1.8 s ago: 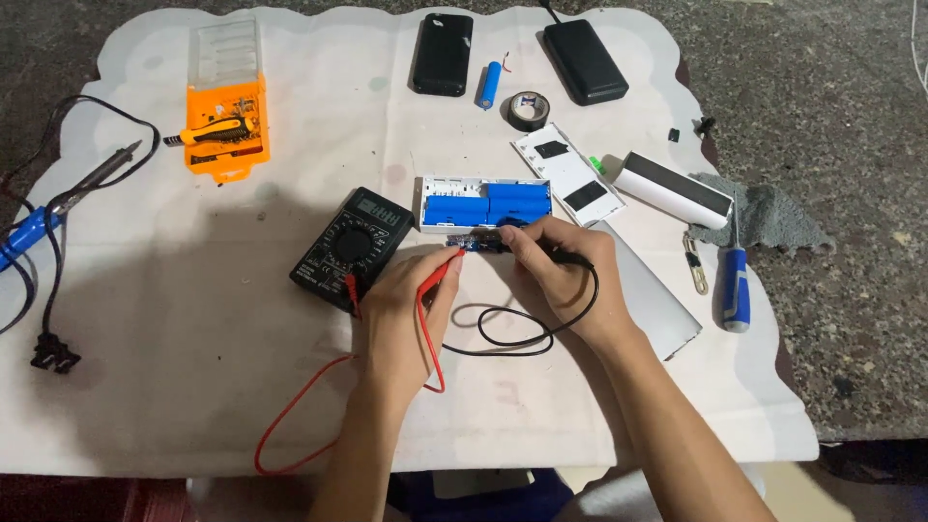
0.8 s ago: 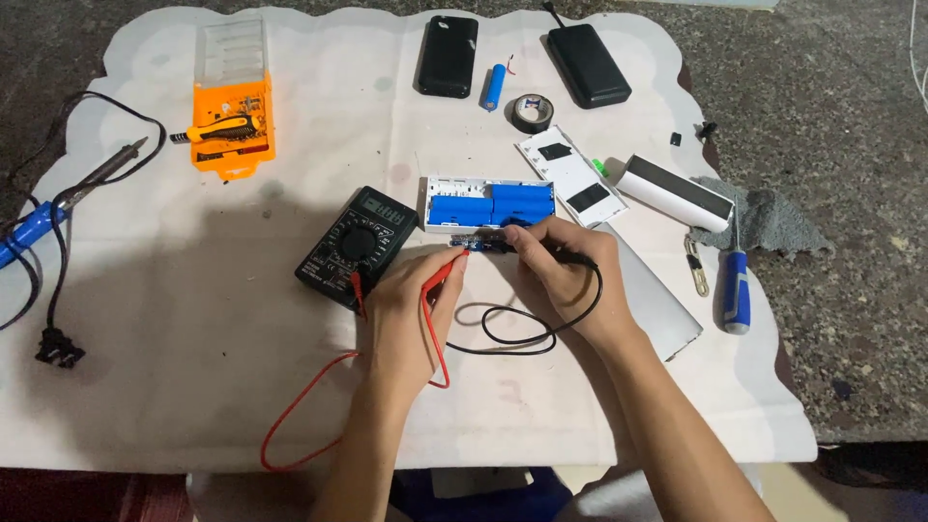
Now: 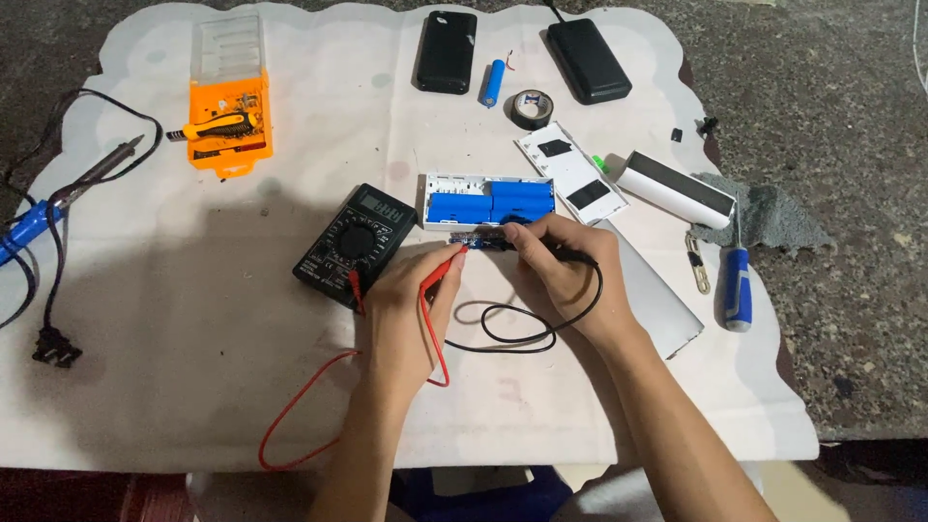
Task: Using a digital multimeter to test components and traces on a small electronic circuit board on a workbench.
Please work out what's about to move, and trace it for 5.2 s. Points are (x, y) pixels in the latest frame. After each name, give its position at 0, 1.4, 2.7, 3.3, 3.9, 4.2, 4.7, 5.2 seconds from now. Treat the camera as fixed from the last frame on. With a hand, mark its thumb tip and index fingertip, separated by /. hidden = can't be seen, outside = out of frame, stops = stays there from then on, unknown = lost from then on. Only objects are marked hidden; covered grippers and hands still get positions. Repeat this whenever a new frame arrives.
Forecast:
black multimeter probe: (547, 249) (555, 247) (554, 247) (554, 247) (555, 246) (556, 246) (558, 245) (573, 238)
right hand: (510, 223)/(514, 252) (527, 214)/(528, 256) (524, 215)/(528, 260) (524, 214)/(527, 256) (523, 215)/(526, 256) (523, 213)/(527, 256) (525, 211)/(532, 255) (554, 197)/(544, 240)

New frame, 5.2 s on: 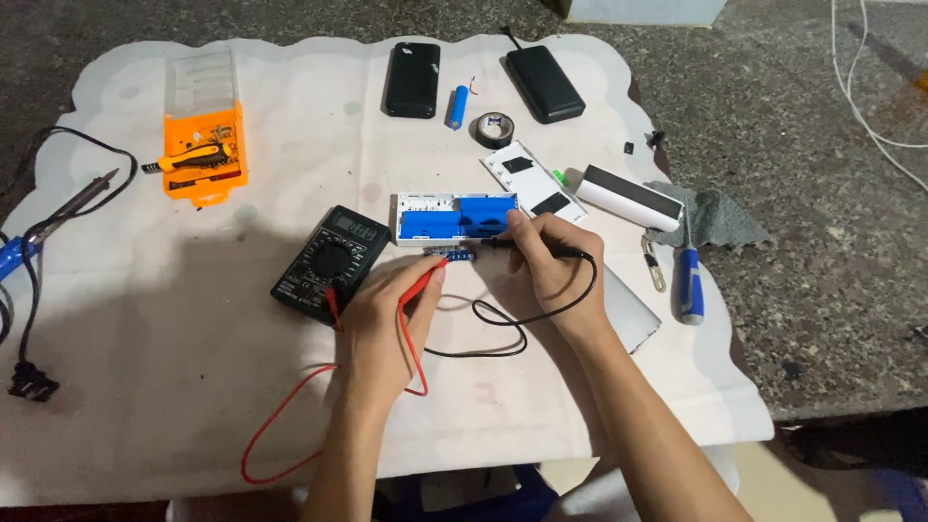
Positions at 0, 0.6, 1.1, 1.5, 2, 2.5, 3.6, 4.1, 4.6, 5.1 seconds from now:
red multimeter probe: (419, 284) (418, 289) (421, 288) (439, 316) (440, 307) (421, 314) (431, 314) (422, 316) (429, 320) (430, 324)
black multimeter probe: (534, 246) (554, 334) (568, 351) (553, 327) (529, 310) (521, 327) (516, 325) stops
left hand: (445, 273)/(443, 255) (438, 280)/(441, 266) (449, 280)/(449, 275) (468, 309)/(464, 289) (461, 306)/(453, 273) (439, 310)/(436, 282) (447, 309)/(450, 289) (438, 308)/(444, 292) (443, 313)/(447, 297) (446, 312)/(452, 308)
right hand: (513, 209)/(507, 250) (535, 308)/(514, 327) (541, 340)/(515, 338) (565, 329)/(527, 296) (521, 317)/(510, 289) (511, 324)/(497, 316) (495, 313)/(482, 302) (492, 316)/(482, 298) (484, 321)/(478, 297) (488, 323)/(482, 301)

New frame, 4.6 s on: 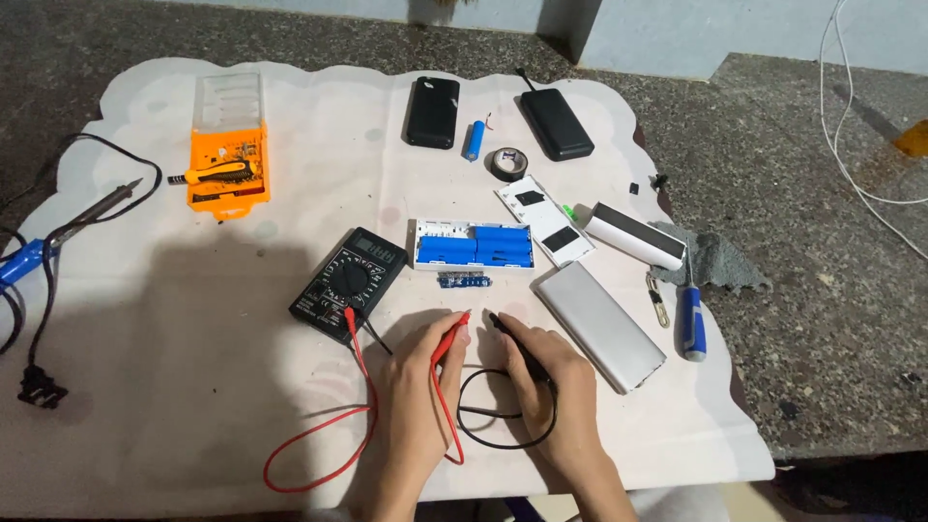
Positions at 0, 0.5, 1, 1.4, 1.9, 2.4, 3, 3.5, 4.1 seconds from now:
red multimeter probe: (448, 339) (449, 344) (453, 342) (453, 343) (453, 344) (452, 345) (458, 306) stops
black multimeter probe: (523, 349) (527, 353) (530, 352) (531, 353) (532, 353) (532, 354) (544, 335) (532, 316) (533, 318)
left hand: (463, 334)/(466, 318) (466, 332)/(470, 329) (469, 335)/(470, 325) (469, 336)/(472, 326) (467, 337)/(473, 326) (468, 335)/(473, 326) (476, 302)/(480, 287) stops
right hand: (503, 343)/(496, 320) (507, 346)/(499, 324) (513, 345)/(502, 323) (513, 345)/(502, 322) (513, 343)/(501, 322) (514, 345)/(503, 323) (527, 321)/(509, 319) (517, 306)/(499, 309) (514, 308)/(500, 298)

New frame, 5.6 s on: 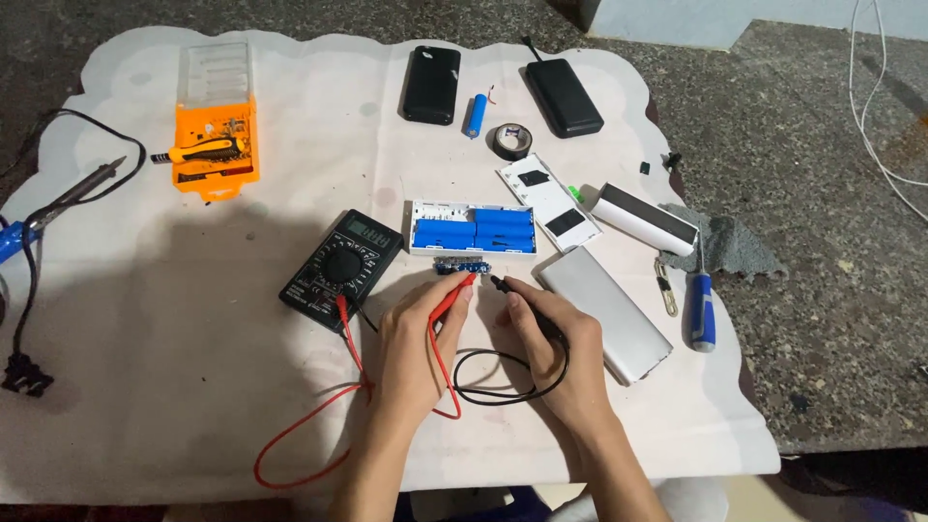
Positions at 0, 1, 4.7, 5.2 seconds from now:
black multimeter probe: (531, 309) (533, 310) (566, 371) (566, 371)

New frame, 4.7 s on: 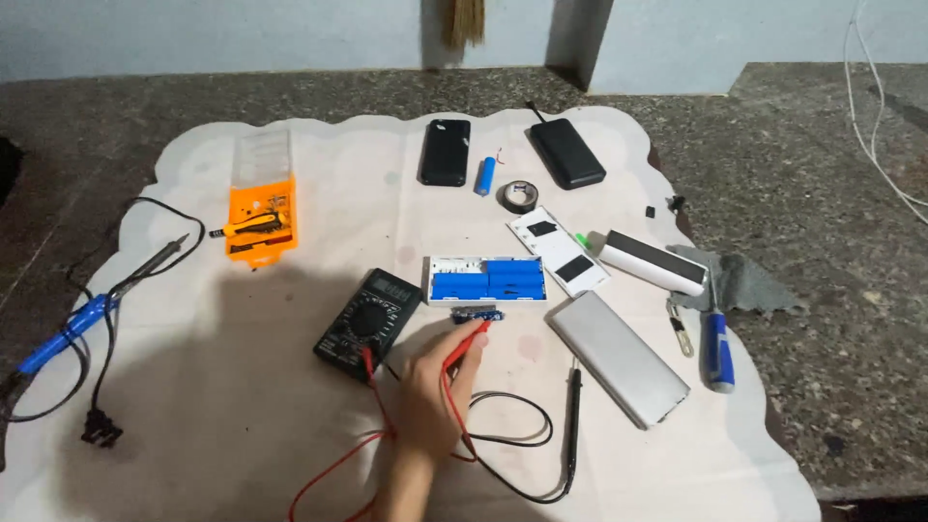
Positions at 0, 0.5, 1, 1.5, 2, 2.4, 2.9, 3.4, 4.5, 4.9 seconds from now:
red multimeter probe: (464, 345) (456, 344) (460, 346) (452, 348) (426, 344) stops
black multimeter probe: (573, 416) (573, 416) (573, 416) (564, 424) (557, 369) (531, 341) (519, 345) (524, 345) (522, 351) (522, 354)
left hand: (481, 336)/(484, 325) (471, 342)/(473, 324) (474, 342)/(479, 325) (468, 341)/(473, 327) (438, 331)/(445, 321) (440, 333)/(446, 351) (441, 333)/(448, 343) (451, 334)/(456, 320) (438, 334)/(446, 335) (442, 335)/(448, 337)

